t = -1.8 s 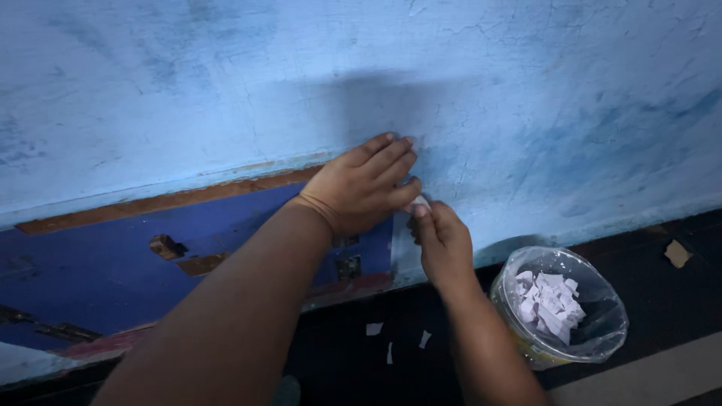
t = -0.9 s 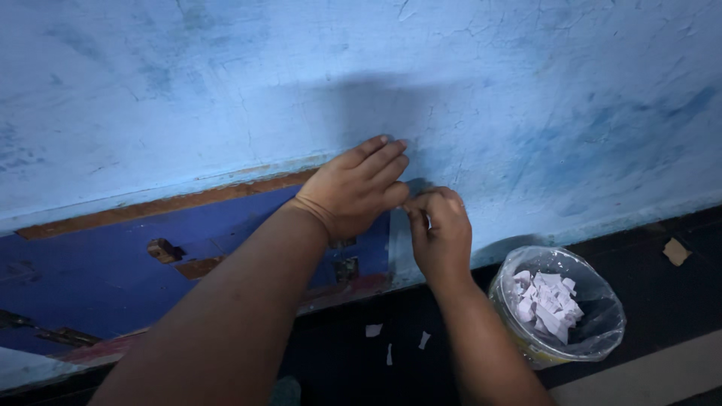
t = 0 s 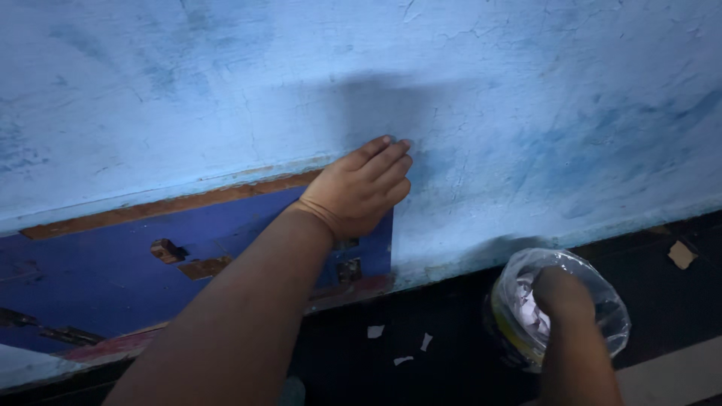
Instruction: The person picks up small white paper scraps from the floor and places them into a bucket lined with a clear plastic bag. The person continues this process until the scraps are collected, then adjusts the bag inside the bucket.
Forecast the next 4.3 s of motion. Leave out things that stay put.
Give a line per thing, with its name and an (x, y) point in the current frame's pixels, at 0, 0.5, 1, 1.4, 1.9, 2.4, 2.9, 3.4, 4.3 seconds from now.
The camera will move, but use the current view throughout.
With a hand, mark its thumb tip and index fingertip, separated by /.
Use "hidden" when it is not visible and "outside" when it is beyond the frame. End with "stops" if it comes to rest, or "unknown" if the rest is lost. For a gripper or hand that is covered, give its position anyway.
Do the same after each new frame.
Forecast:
tiny white paper scrap: hidden hidden hidden (410, 198) (467, 228) hidden hidden hidden hidden
right hand: (541, 281)/(540, 283) (445, 244)/(448, 231) (398, 235)/(418, 190) (407, 203)/(409, 191) (475, 232)/(474, 227) (566, 283)/(571, 284) (446, 273)/(448, 256) (434, 380)/(424, 349) (431, 368)/(425, 345)

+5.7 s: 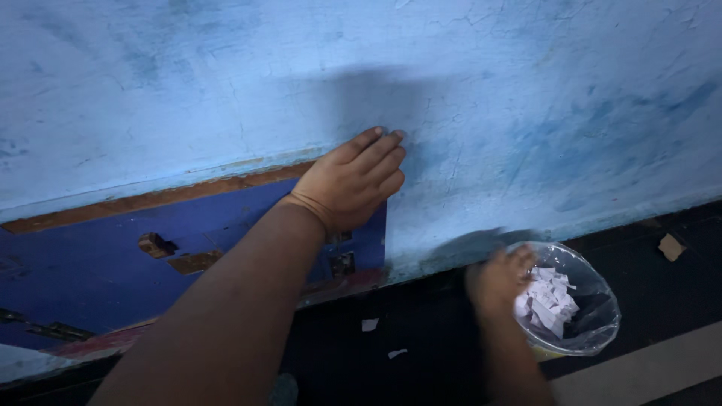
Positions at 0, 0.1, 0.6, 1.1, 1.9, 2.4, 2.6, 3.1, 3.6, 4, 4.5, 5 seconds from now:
right hand: (471, 262)/(508, 243) (449, 265)/(477, 245) (397, 364)/(396, 358) (399, 375)/(400, 364) (402, 379)/(403, 364) (446, 258)/(465, 235) (507, 247)/(536, 240) (424, 274)/(432, 256) (386, 380)/(386, 367) (375, 348)/(369, 328) (387, 364)/(389, 349) (424, 271)/(427, 267)

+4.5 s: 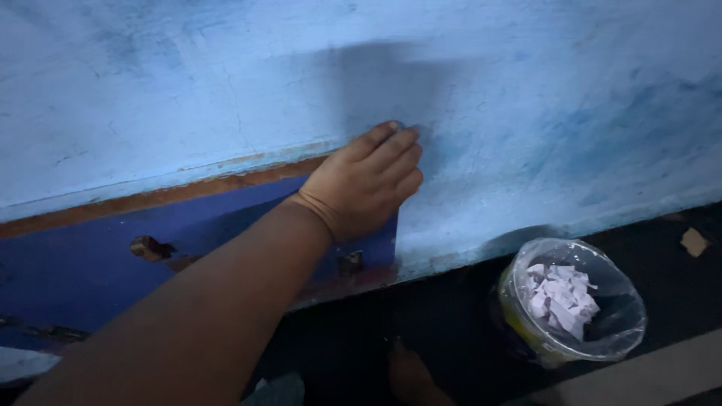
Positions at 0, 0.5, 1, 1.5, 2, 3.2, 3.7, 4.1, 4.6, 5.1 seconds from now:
small bucket with yellow label: (570, 303) (570, 303) (570, 303) (568, 304) (567, 304) (445, 325) (456, 323) stops
clear plastic bag: (579, 299) (579, 299) (579, 299) (577, 300) (576, 300) (448, 321) (459, 319) stops
left hand: (403, 188)/(408, 169) (408, 191)/(402, 169) (409, 188)/(403, 169) (410, 188)/(401, 169) (409, 188)/(402, 169) (405, 185)/(403, 166) (404, 186)/(405, 165) (406, 182)/(406, 161) (405, 178)/(401, 153) (399, 198)/(383, 170)
right hand: (393, 362)/(395, 347) (432, 271)/(435, 266) (522, 265)/(529, 262) (500, 270)/(524, 270) (512, 270)/(520, 274) (387, 303)/(391, 292) (398, 294)/(400, 294) (429, 297)/(432, 275) (531, 308)/(542, 301) (533, 297)/(534, 274)

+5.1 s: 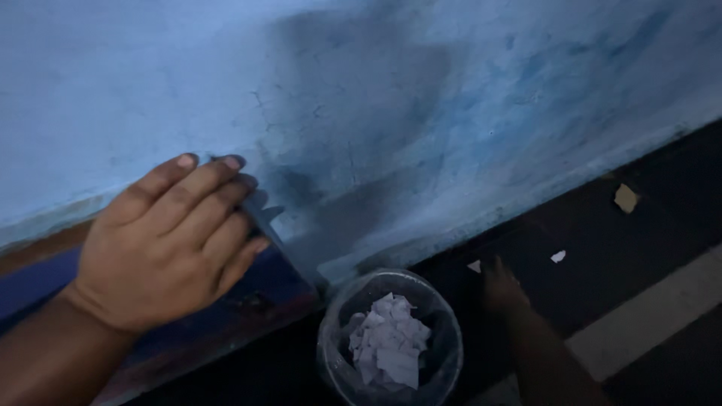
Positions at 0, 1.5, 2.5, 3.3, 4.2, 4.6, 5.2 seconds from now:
small bucket with yellow label: (390, 342) (390, 342) (390, 342) (396, 340) (396, 328) (396, 326) (395, 345)
clear plastic bag: (390, 338) (390, 338) (390, 338) (395, 336) (395, 327) (395, 324) (394, 343)
triangular white paper scrap: (475, 266) (485, 279) hidden hidden hidden hidden hidden
left hand: (265, 239)/(238, 207) (291, 227)/(265, 212) (283, 212)/(269, 200) (283, 212)/(267, 202) (282, 223)/(267, 211) (276, 220)/(260, 208) (272, 222)/(260, 208)
right hand: (484, 288)/(483, 263) (487, 282)/(499, 283) (410, 287)/(419, 261) (423, 283)/(430, 277) (423, 283)/(432, 279) (437, 296)/(446, 288) (458, 371)/(460, 345)

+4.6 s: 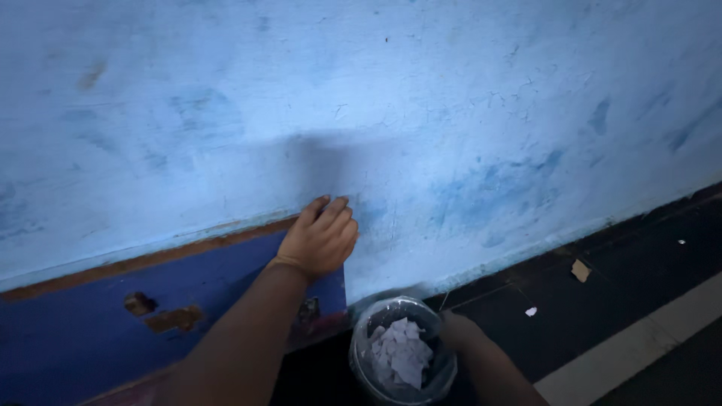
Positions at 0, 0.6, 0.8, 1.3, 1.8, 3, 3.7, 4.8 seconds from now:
left hand: (355, 234)/(346, 226) (354, 233)/(348, 226) (356, 238)/(348, 230) (337, 329)/(337, 323) (351, 353)/(343, 346) (358, 346)/(353, 322) (355, 347)/(352, 319) (345, 338)/(337, 308)
right hand: (436, 328)/(443, 323) (455, 378)/(456, 360) (432, 400)/(429, 370) (458, 351)/(453, 348) (456, 364)/(448, 364) (456, 340)/(464, 326) (448, 340)/(447, 330) (463, 336)/(461, 308)

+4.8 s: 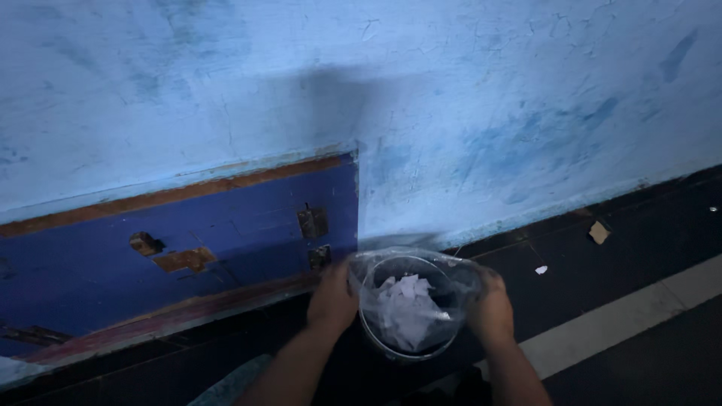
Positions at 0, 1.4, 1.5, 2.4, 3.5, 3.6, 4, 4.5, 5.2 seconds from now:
clear plastic bag: (414, 298) (411, 300) (412, 301) (412, 292) (408, 291) (407, 290) (401, 284) (397, 275) (402, 245)
left hand: (352, 288)/(345, 259) (350, 287)/(358, 268) (347, 284)/(354, 270) (345, 271)/(348, 253) (348, 269)/(344, 263) (351, 273)/(346, 264) (353, 274)/(344, 252) (342, 276)/(337, 245) (343, 226)/(351, 183)
right hand: (472, 294)/(473, 267) (466, 290)/(463, 268) (472, 289)/(467, 271) (479, 284)/(479, 263) (471, 281)/(471, 269) (466, 282)/(465, 269) (447, 275)/(453, 251) (447, 266)/(458, 242) (443, 241)/(457, 189)

